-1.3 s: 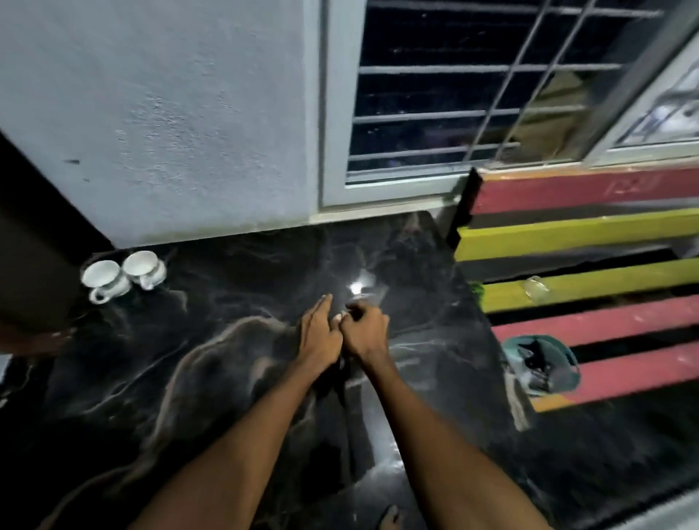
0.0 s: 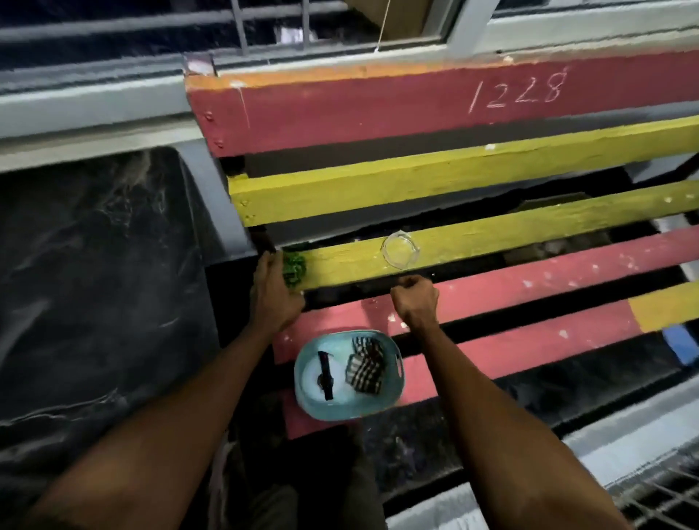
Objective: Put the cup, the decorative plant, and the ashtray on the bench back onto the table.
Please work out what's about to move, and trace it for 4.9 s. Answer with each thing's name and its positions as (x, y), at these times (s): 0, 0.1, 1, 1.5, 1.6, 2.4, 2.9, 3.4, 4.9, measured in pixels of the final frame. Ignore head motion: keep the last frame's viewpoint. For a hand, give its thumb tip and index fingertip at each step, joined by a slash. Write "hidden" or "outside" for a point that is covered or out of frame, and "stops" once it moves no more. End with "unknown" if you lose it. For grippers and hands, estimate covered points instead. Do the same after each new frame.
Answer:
small green potted plant: (293, 268) (293, 268) (294, 265) (286, 273) (261, 280) outside outside outside outside
clear glass ashtray: (400, 250) (400, 250) (397, 251) (353, 277) (335, 280) (42, 355) (100, 244) (77, 225) (71, 225)
left hand: (300, 296)/(276, 255) (300, 293)/(264, 252) (305, 280)/(284, 257) (302, 286)/(277, 261) (281, 294)/(254, 267) outside outside outside outside
right hand: (396, 294)/(395, 293) (400, 280)/(400, 285) (401, 266)/(403, 265) (366, 295)/(368, 292) (348, 298)/(350, 299) (51, 390)/(73, 380) (97, 251)/(124, 267) (83, 225)/(122, 230) outside

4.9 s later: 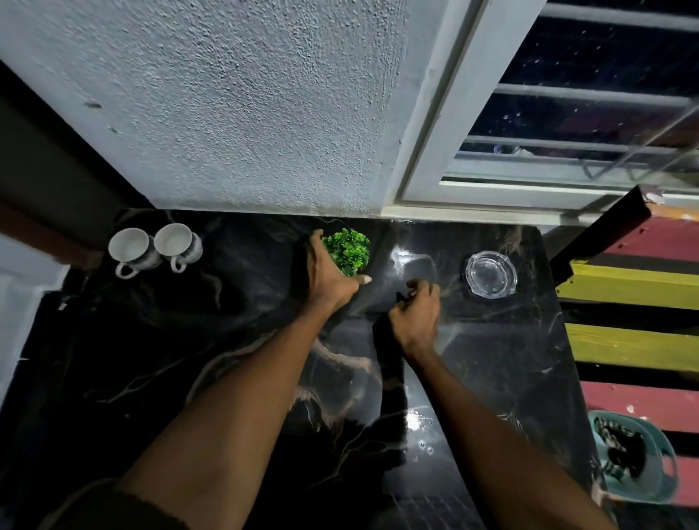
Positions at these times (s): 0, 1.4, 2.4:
small green potted plant: (346, 251) (328, 258) (328, 258)
left hand: (370, 278)/(321, 233) (128, 274)/(131, 275) (129, 275)/(129, 276)
right hand: (402, 306)/(409, 289) (173, 269)/(177, 275) (160, 269)/(169, 281)

